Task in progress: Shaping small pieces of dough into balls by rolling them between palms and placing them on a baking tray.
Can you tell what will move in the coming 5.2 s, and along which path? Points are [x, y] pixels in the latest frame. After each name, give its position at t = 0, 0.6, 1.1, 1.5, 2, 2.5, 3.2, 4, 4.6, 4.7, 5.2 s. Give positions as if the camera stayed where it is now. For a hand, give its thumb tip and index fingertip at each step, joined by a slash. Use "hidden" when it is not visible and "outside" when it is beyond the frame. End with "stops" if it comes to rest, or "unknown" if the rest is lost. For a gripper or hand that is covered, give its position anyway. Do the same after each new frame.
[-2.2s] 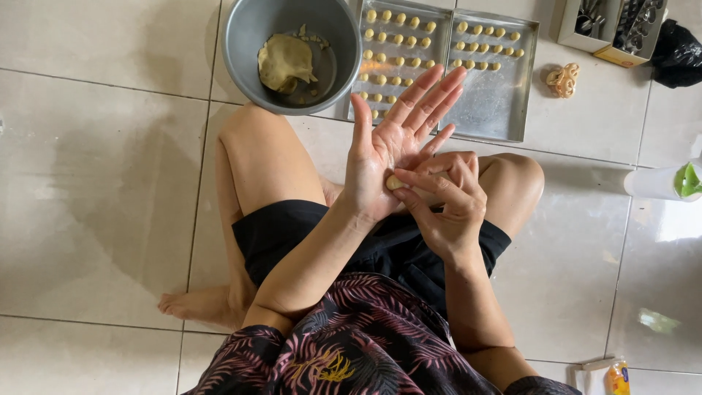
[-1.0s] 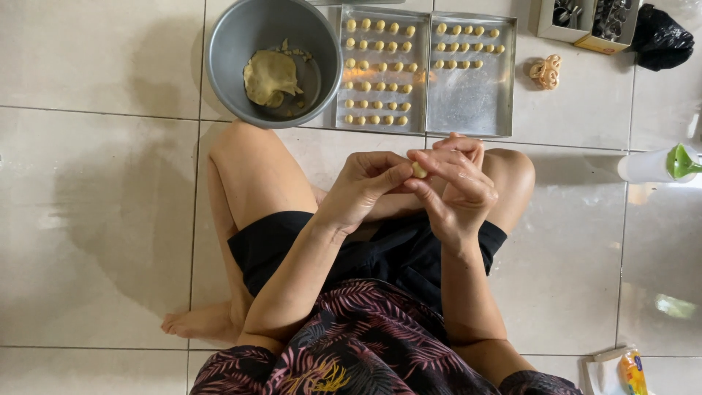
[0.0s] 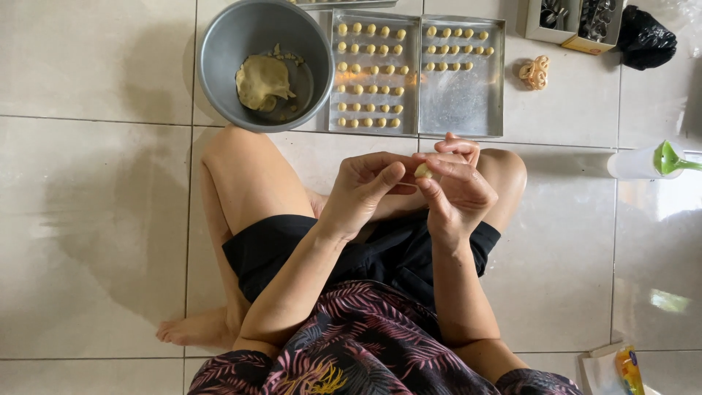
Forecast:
small yellow dough ball: [422, 171] [415, 171] [415, 167] [411, 163] [409, 164] [393, 173] hidden hidden [377, 163] [376, 168] [388, 158]
left hand: [412, 164]/[420, 167] [411, 164]/[413, 171] [413, 167]/[411, 169] [407, 162]/[409, 164] [405, 164]/[405, 161] [331, 127]/[408, 109] [294, 113]/[372, 62] [308, 116]/[384, 70] [336, 103]/[412, 69] [334, 100]/[408, 68] [347, 101]/[426, 72]
right hand: [413, 179]/[421, 161] [414, 177]/[414, 153] [412, 174]/[414, 153] [401, 167]/[412, 152] [410, 173]/[411, 145] [385, 185]/[396, 159] [345, 242]/[366, 142] [342, 253]/[366, 149] [381, 175]/[377, 157] [379, 180]/[381, 171] [391, 170]/[391, 144]

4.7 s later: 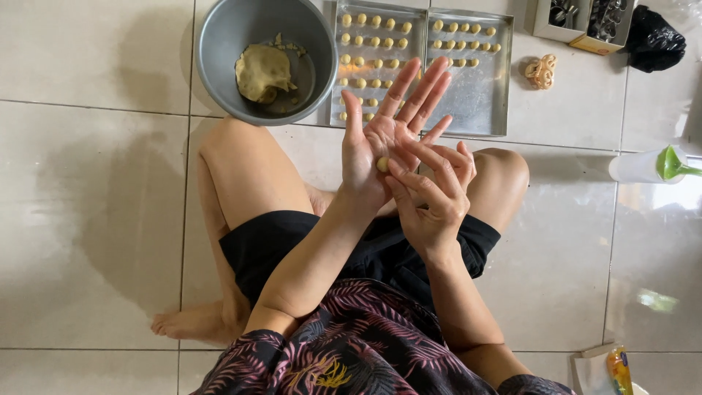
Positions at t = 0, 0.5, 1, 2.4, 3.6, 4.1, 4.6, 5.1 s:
small yellow dough ball: [383, 165] [394, 156] hidden [489, 56] stops
small yellow dough ball: hidden hidden hidden hidden hidden [392, 138] [406, 163] [425, 159]
left hand: [341, 93]/[418, 63] [354, 94]/[436, 68] [368, 93]/[446, 71] [273, 98]/[255, 67] [282, 94]/[304, 57] [357, 99]/[372, 87] [404, 165]/[401, 159] [414, 186]/[429, 172]
right hand: [383, 176]/[386, 167] [396, 167]/[398, 141] [395, 164]/[395, 149] [474, 77]/[486, 54] [297, 86]/[298, 84] [394, 140]/[396, 135] [400, 179]/[411, 166] [421, 168]/[433, 157]

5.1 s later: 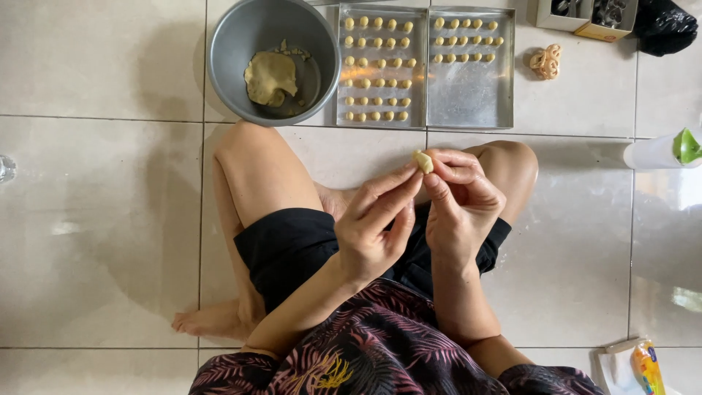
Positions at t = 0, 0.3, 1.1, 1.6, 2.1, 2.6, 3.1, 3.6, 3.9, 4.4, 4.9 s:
small yellow dough ball: [423, 162] [423, 184] [440, 168] [419, 170] [413, 172] [408, 167] [408, 172] [401, 170] [396, 169] [389, 167] [352, 154]
left hand: [413, 189]/[425, 175] [420, 187]/[415, 168] [435, 211]/[442, 180] [417, 172]/[418, 157] [409, 171]/[406, 154] [406, 171]/[407, 163] [412, 181]/[410, 162] [413, 179]/[412, 162] [400, 167]/[402, 159] [404, 176]/[399, 161] [372, 166]/[368, 158]
right hand: [421, 172]/[432, 161] [424, 185]/[438, 180] [446, 172]/[450, 169] [410, 179]/[431, 157] [400, 181]/[420, 158] [408, 175]/[418, 169] [412, 174]/[419, 172] [407, 173]/[413, 171] [396, 178]/[405, 164] [395, 172]/[401, 169] [432, 147]/[439, 149]

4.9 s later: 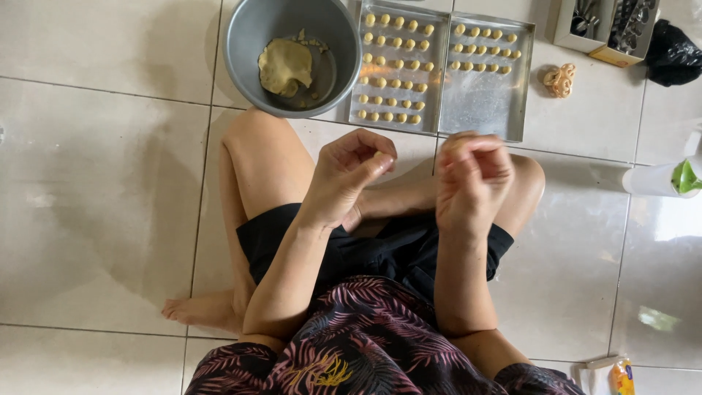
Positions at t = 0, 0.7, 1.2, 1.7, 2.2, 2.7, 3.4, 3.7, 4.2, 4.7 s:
small yellow dough ball: [380, 146] [297, 123] [338, 152] [388, 150] [409, 149] [451, 128] [509, 82] [517, 76] [516, 57] [516, 57]
left hand: [395, 161]/[391, 153] [317, 124]/[334, 99] [297, 121]/[371, 69] [316, 90]/[401, 45] [335, 78]/[423, 44] [352, 92]/[422, 60] [233, 92]/[274, 51] [237, 88]/[276, 50] [301, 116]/[290, 64] [289, 109]/[305, 77]
right hand: [458, 147]/[464, 149] [397, 65]/[396, 56] [358, 155]/[368, 144] [389, 193]/[382, 132] [433, 161]/[433, 134] [407, 161]/[416, 142] [512, 89]/[515, 79] [513, 90]/[509, 82] [344, 85]/[345, 52] [318, 98]/[318, 94]

